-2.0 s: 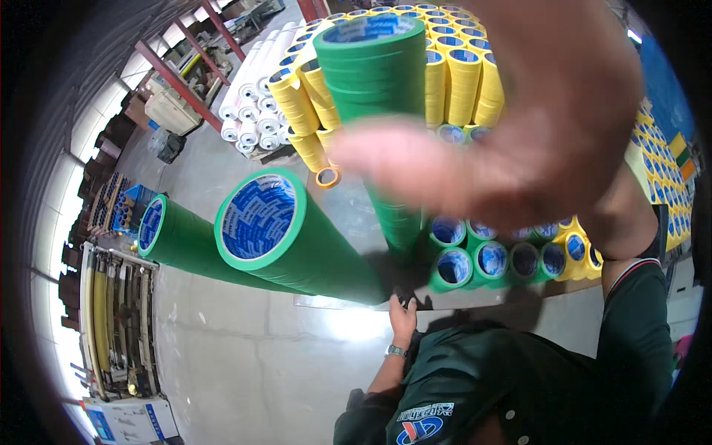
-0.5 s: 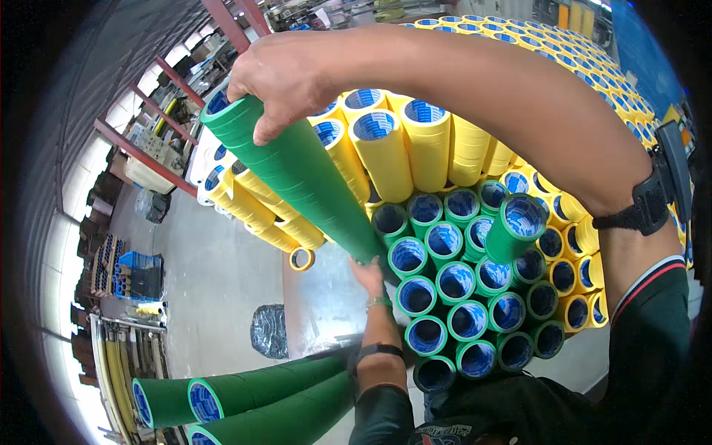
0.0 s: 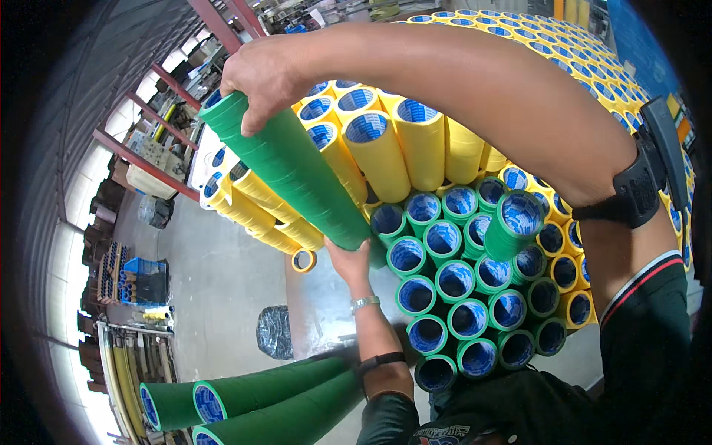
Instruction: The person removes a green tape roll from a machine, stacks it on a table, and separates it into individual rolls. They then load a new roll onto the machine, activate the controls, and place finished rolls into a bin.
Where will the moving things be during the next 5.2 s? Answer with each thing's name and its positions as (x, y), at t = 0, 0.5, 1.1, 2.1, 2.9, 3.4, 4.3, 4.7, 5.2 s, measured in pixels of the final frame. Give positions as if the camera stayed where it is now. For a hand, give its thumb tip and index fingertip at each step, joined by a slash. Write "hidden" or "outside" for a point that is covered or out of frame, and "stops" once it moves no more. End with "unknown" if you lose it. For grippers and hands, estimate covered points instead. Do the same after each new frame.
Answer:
stack of green tape rolls: (289, 167) (269, 218) (276, 193) (269, 268) (340, 255) (345, 250) (423, 216) (442, 219) (439, 220)
single green tape roll: hidden hidden hidden (351, 245) (351, 245) (351, 245) (351, 245) (350, 229) (347, 234)
left hand: (367, 241)/(330, 229) (356, 239)/(319, 240) (360, 224)/(324, 225) (362, 269)/(330, 274) (384, 280)/(370, 271) (383, 267)/(338, 256) (430, 252)/(403, 224) (361, 232)/(351, 222) (358, 241)/(354, 235)
right hand: (251, 131)/(245, 110) (243, 202)/(229, 175) (252, 177)/(232, 149) (260, 263)/(241, 230) (355, 252)/(354, 249) (360, 243)/(359, 243) (444, 227)/(442, 223) (455, 225)/(453, 224) (455, 228)/(451, 223)

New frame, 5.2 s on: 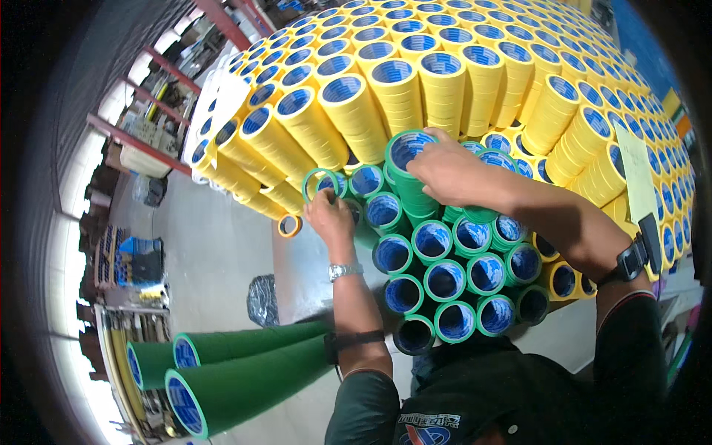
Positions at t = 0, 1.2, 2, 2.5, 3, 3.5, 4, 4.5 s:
stack of green tape rolls: (414, 176) (421, 173) (386, 240) stops
stack of green tape rolls: (245, 387) (245, 387) (219, 378) (249, 312) (292, 233) (281, 238) (272, 253) (274, 251)
left hand: (339, 200)/(335, 194) (411, 346)/(407, 341) (368, 341)/(350, 334) (383, 314)/(368, 309) (384, 272)/(364, 251) (370, 262)/(341, 239) (362, 257)/(337, 236) (351, 249)/(323, 230)
right hand: (431, 184)/(427, 180) (447, 167)/(437, 154) (266, 423)/(217, 407) (269, 359)/(244, 344) (292, 231)/(280, 205) (289, 225)/(283, 199) (278, 251)/(272, 228) (290, 268)/(281, 249)

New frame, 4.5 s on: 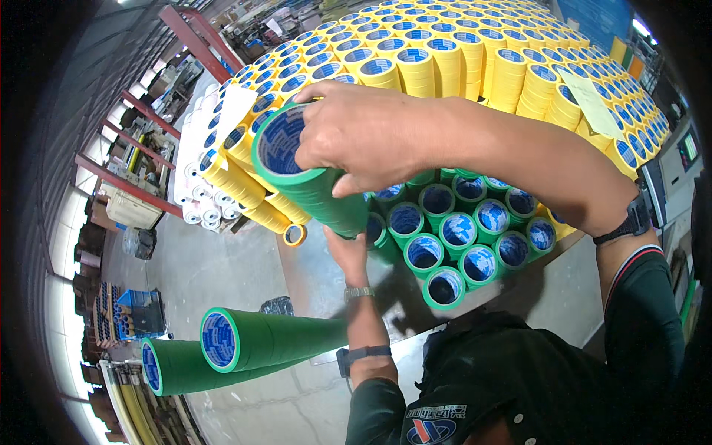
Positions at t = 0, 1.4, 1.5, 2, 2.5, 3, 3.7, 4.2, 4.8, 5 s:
stack of green tape rolls: (317, 184) (375, 248) (375, 249) (376, 247) (375, 243) (376, 310) (406, 297) stops
stack of green tape rolls: (265, 338) (265, 338) (265, 338) (265, 338) (265, 338) (265, 338) (265, 338) (265, 338) (275, 300) (275, 274)
left hand: (363, 230)/(335, 216) (408, 268)/(371, 250) (408, 268)/(371, 249) (402, 272)/(370, 248) (391, 266)/(363, 245) (390, 315)/(363, 302) (412, 312)/(396, 303) (376, 337)/(355, 339) (363, 316)/(340, 322) (357, 296)/(338, 298)
right hand: (338, 184)/(330, 166) (401, 260)/(397, 255) (400, 260)/(396, 254) (400, 258)/(396, 252) (398, 256)/(393, 250) (404, 322)/(404, 321) (415, 332)/(406, 318) (265, 331)/(201, 311) (281, 309)/(269, 302) (279, 275)/(269, 265)

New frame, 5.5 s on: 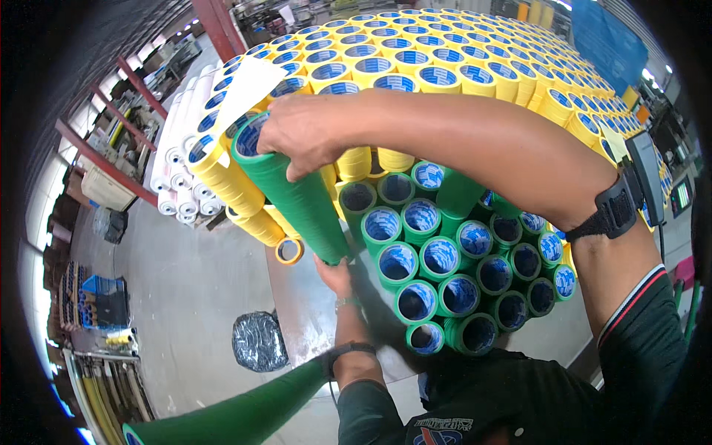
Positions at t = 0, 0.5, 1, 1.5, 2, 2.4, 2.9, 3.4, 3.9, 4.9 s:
stack of green tape rolls: (295, 195) (298, 160) (300, 164) (299, 166) (295, 166) (304, 255) (343, 237) (336, 228) (342, 273) (427, 340)
left hand: (345, 259)/(319, 250) (340, 219)/(299, 202) (333, 218)/(305, 200) (328, 218)/(301, 197) (316, 217)/(286, 199) (345, 288)/(315, 276) (367, 271)/(348, 257) (358, 247)/(320, 226) (359, 290)/(315, 273) (435, 348)/(410, 331)
right hand: (293, 177)/(283, 161) (298, 145)/(286, 132) (301, 154)/(293, 141) (317, 167)/(310, 157) (329, 166)/(319, 158) (332, 260)/(330, 255) (359, 241)/(358, 244) (363, 239)/(361, 240) (368, 287)/(366, 287) (438, 354)/(438, 351)

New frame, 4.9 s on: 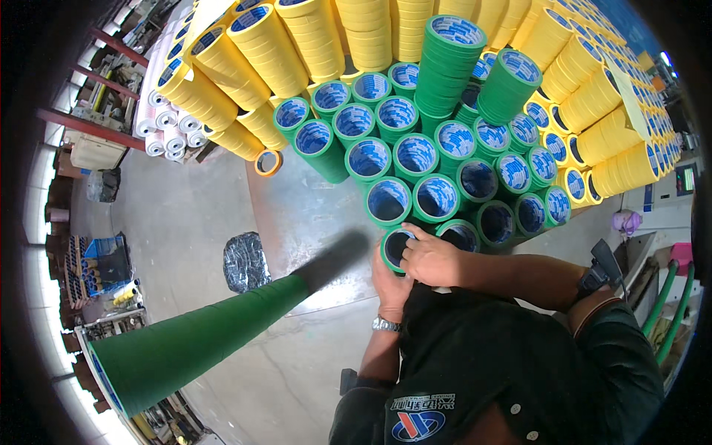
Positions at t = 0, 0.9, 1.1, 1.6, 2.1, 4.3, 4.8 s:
stack of green tape rolls: (189, 343) (189, 343) (189, 343) (150, 341) (236, 168) (332, 209) (326, 206)
left hand: (414, 263)/(387, 242) (359, 300)/(327, 303) (320, 307)/(293, 313) (313, 290)/(304, 284) (344, 228)/(332, 215) (360, 243)/(348, 224) (355, 233)/(323, 202)
right hand: (415, 269)/(415, 265) (443, 251)/(406, 216) (292, 337)/(166, 318) (183, 375)/(152, 361) (212, 168)/(205, 141) (351, 232)/(353, 226) (354, 231)/(352, 221)

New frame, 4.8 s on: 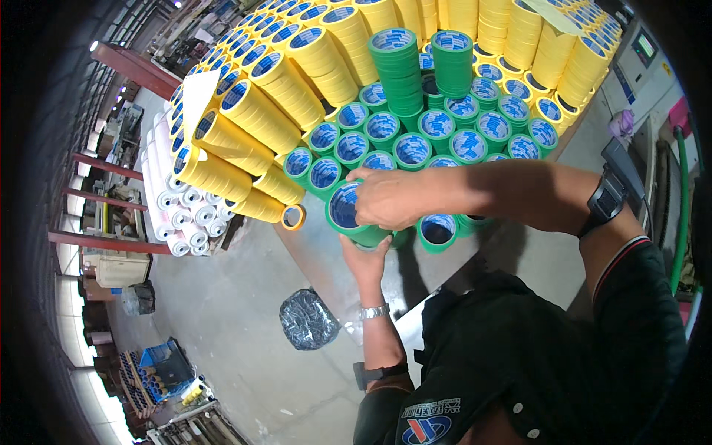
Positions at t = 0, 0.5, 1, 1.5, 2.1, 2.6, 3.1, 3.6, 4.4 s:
stack of green tape rolls: (356, 217) (363, 209) (384, 169) (429, 147) (430, 145) (431, 145) (435, 150) stops
single green tape roll: hidden hidden hidden (380, 209) (376, 222) stops
single green tape roll: hidden hidden hidden hidden hidden hidden (437, 224) (434, 225) (433, 180)
left hand: (390, 238)/(353, 222) (390, 235)/(352, 217) (412, 201)/(362, 180) (396, 232)/(391, 221) (394, 243)/(389, 233) (411, 240)/(399, 222) (416, 277)/(408, 263) (444, 258)/(413, 236) (447, 251)/(411, 230)
right hand: (387, 227)/(382, 220) (392, 215)/(392, 215) (416, 177)/(411, 179) (449, 162)/(443, 159) (449, 165)/(442, 158) (442, 164)/(436, 149) (455, 250)/(457, 245) (448, 253)/(449, 243) (448, 216)/(446, 207)

